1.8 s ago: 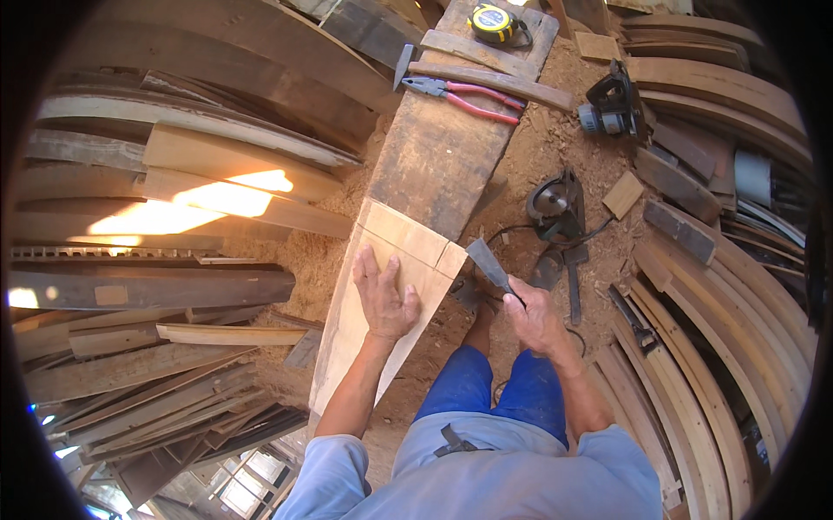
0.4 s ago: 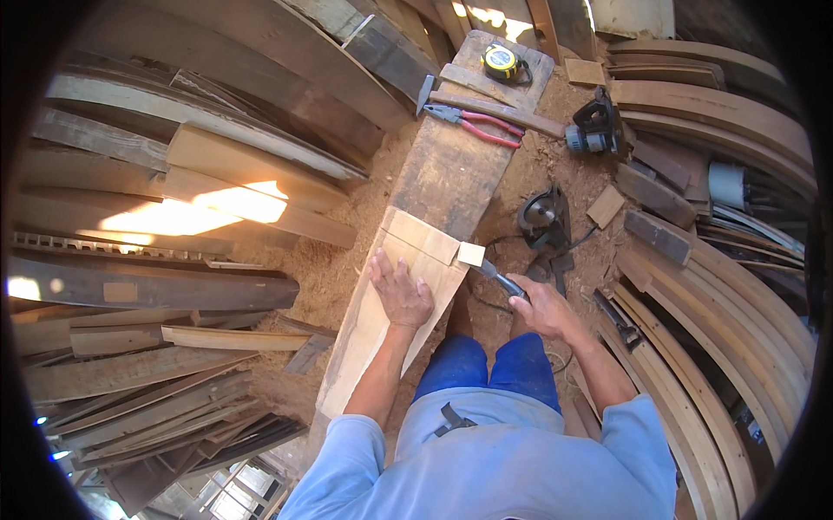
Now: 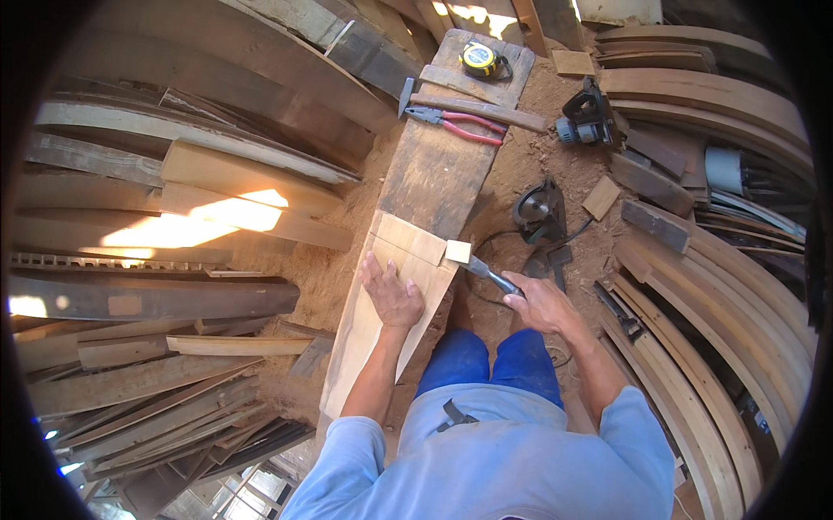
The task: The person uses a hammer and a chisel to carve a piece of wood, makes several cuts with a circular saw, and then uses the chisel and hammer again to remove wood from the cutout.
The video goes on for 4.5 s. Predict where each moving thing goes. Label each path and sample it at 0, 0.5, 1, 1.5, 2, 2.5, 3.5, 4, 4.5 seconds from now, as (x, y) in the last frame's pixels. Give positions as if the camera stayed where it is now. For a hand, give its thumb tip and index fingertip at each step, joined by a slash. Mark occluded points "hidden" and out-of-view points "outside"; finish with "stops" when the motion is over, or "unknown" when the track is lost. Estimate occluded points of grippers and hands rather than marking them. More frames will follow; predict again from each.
chisel with dark handle: (492, 276) (510, 259) (510, 266) (500, 263) (487, 264) (487, 262) (480, 266) (478, 268) (456, 267)
small square wood chip: (458, 252) (463, 243) (463, 249) (468, 223) (509, 176) (543, 136) stops
right hand: (508, 298)/(505, 277) (535, 250)/(521, 234) (548, 262)/(540, 261) (536, 269)/(532, 264) (514, 268)/(513, 267) (518, 274)/(517, 256) (507, 286)/(509, 271) (498, 288)/(502, 272) (475, 294)/(486, 286)

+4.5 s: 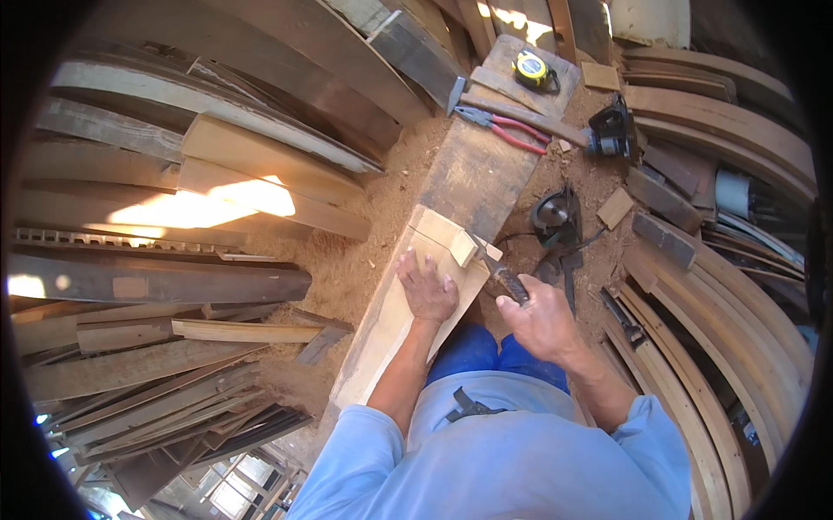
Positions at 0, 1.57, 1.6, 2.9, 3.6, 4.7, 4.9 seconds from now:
chisel with dark handle: (496, 269) (501, 249) (502, 252) (508, 216) (498, 323) (368, 306) (375, 307)
left hand: (446, 280)/(428, 257) (452, 279)/(431, 262) (452, 278)/(431, 261) (345, 337)/(323, 324) (498, 324)/(519, 284) (380, 315)/(362, 270) (384, 313)/(367, 269)
right hand: (514, 296)/(521, 288) (537, 268)/(534, 257) (535, 274)/(533, 261) (543, 251)/(542, 242) (541, 332)/(537, 312) (556, 291)/(567, 286) (557, 292)/(567, 286)

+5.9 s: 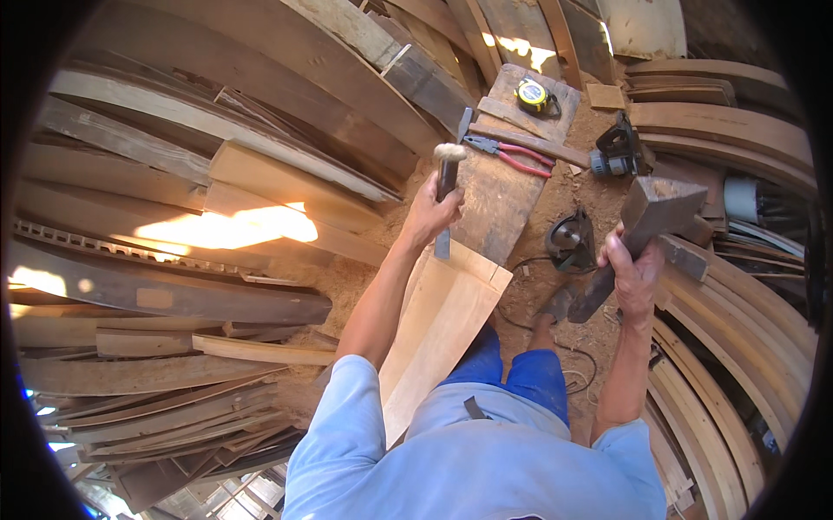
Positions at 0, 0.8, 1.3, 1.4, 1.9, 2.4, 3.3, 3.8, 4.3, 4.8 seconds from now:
chisel with dark handle: (445, 201) (459, 203) (450, 199) (447, 201) (452, 205) (458, 204) (471, 216) (467, 217) (481, 232) (479, 230)
heavy wedge-headed hammer: (638, 234) (519, 152) (581, 118) (585, 111) (536, 136) (578, 144) (614, 131) (595, 151) (541, 188) (547, 188)
left hand: (464, 192)/(457, 189) (480, 197)/(476, 184) (471, 186)/(465, 174) (470, 190)/(464, 176) (474, 199)/(470, 179) (479, 192)/(472, 181) (492, 206)/(484, 192) (493, 207)/(491, 196) (505, 220)/(500, 211) (502, 221)/(499, 213)
right hand: (611, 239)/(613, 232) (524, 173)/(529, 159) (549, 116)/(559, 121) (551, 114)/(560, 119) (511, 164)/(520, 149) (555, 160)/(561, 158) (574, 143)/(580, 140) (569, 172)/(578, 162) (550, 213)/(558, 202) (549, 220)/(562, 207)

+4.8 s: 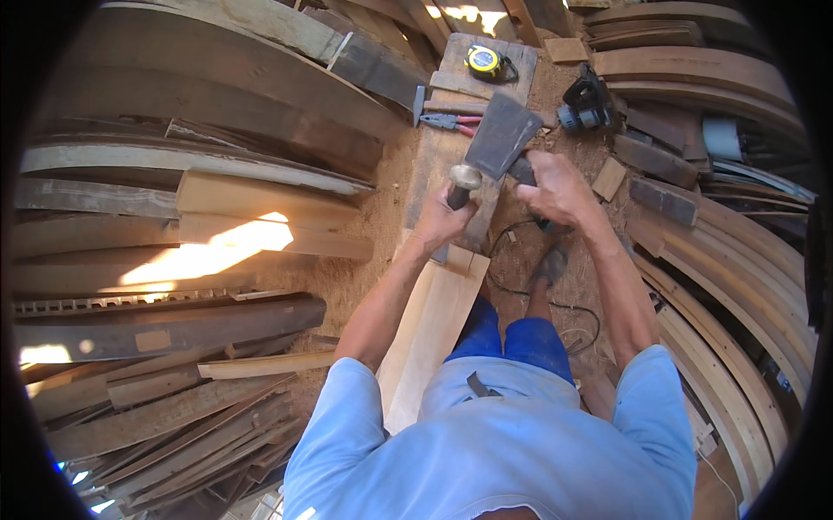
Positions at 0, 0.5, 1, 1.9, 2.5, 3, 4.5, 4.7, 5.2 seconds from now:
chisel with dark handle: (453, 211) (458, 214) (462, 215) (468, 219) (463, 224) (483, 222) (499, 232) (475, 230) (385, 253)
heavy wedge-headed hammer: (515, 156) (587, 116) (510, 163) (534, 152) (579, 147) (594, 142) (553, 193) (563, 195) (551, 249)
left hand: (475, 197)/(470, 189) (480, 200)/(474, 193) (486, 201)/(479, 193) (491, 205)/(484, 198) (482, 209)/(477, 199) (502, 211)/(496, 198) (520, 225)/(515, 209) (493, 224)/(485, 219) (397, 231)/(387, 235)
right hand: (523, 189)/(534, 173) (552, 143)/(557, 133) (525, 176)/(534, 164) (536, 183)/(541, 167) (560, 173)/(564, 161) (570, 164)/(580, 158) (563, 221)/(575, 210) (553, 226)/(561, 205) (495, 284)/(500, 260)

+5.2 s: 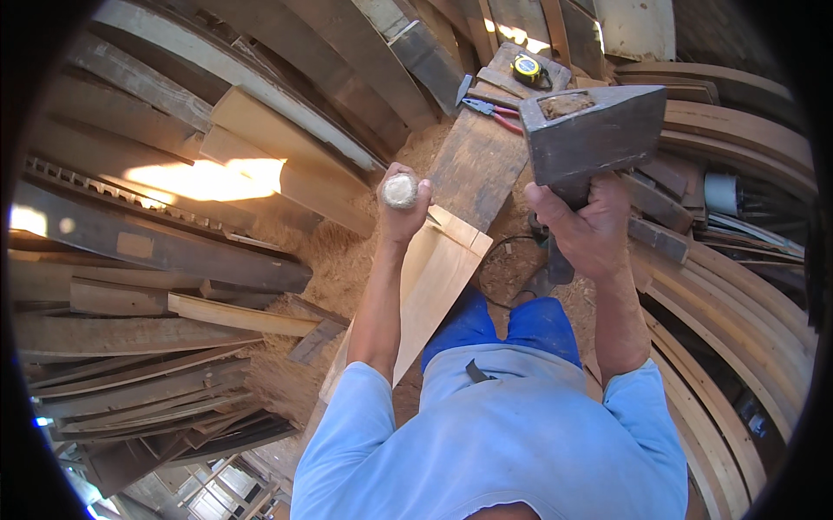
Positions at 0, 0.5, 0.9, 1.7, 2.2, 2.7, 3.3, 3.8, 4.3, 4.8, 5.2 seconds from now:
chisel with dark handle: (407, 199) (415, 216) (409, 219) (410, 211) (433, 236) (429, 219) (428, 211) (450, 241) (440, 223) (438, 208) (441, 227)
heavy wedge-headed hammer: (581, 166) (622, 179) (468, 191) (689, 214) (477, 208) (657, 211) (564, 202) (501, 224) (623, 205) (530, 223) (655, 236)
left hand: (424, 182)/(415, 182) (436, 205)/(426, 200) (431, 200)/(423, 196) (431, 197)/(421, 195) (454, 213)/(452, 194) (451, 207)/(440, 204) (455, 200)/(445, 200) (476, 217)/(473, 206) (463, 211)/(453, 215) (466, 203)/(457, 193) (464, 209)/(454, 215)
right hand: (533, 188)/(536, 176) (541, 200)/(554, 191) (479, 221)/(480, 206) (594, 220)/(619, 201) (491, 232)/(496, 220) (573, 235)/(578, 209) (542, 246)/(544, 221) (512, 244)/(518, 232) (573, 248)/(579, 217) (524, 258)/(527, 236) (591, 266)/(603, 232)

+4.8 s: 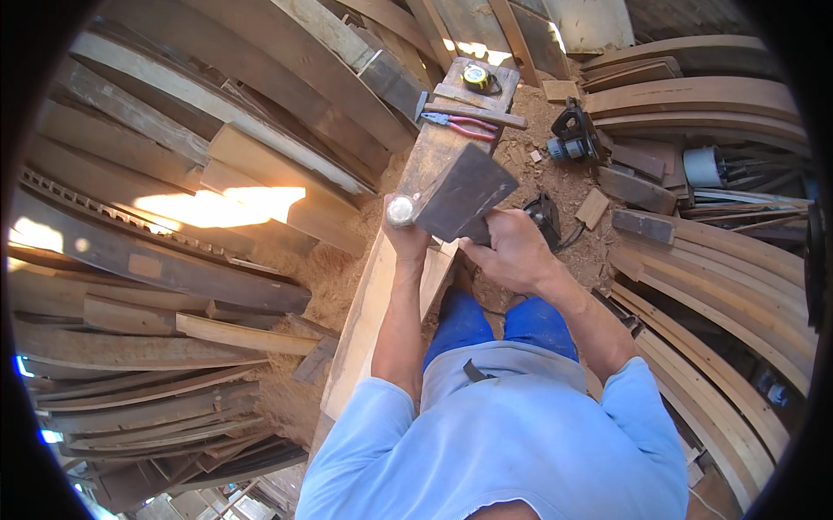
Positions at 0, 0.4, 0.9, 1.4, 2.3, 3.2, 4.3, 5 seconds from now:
chisel with dark handle: (404, 213) (407, 229) (417, 252) (412, 230) (387, 202) (349, 252) (497, 319) (506, 305)
heavy wedge-headed hammer: (471, 208) (556, 180) (466, 227) (536, 171) (507, 209) (532, 247) (598, 288) (573, 296)
left hand: (428, 206)/(419, 197) (426, 211)/(417, 217) (443, 225)/(438, 217) (435, 215)/(424, 221) (402, 179)/(392, 188) (389, 245)/(393, 233) (530, 337)/(545, 324) (484, 340)/(481, 299)
right hand: (470, 240)/(472, 221) (494, 217)/(501, 187) (463, 235)/(462, 210) (498, 217)/(501, 191) (490, 240)/(492, 220) (501, 259)/(512, 257) (591, 316)/(598, 313) (495, 299)/(496, 301)

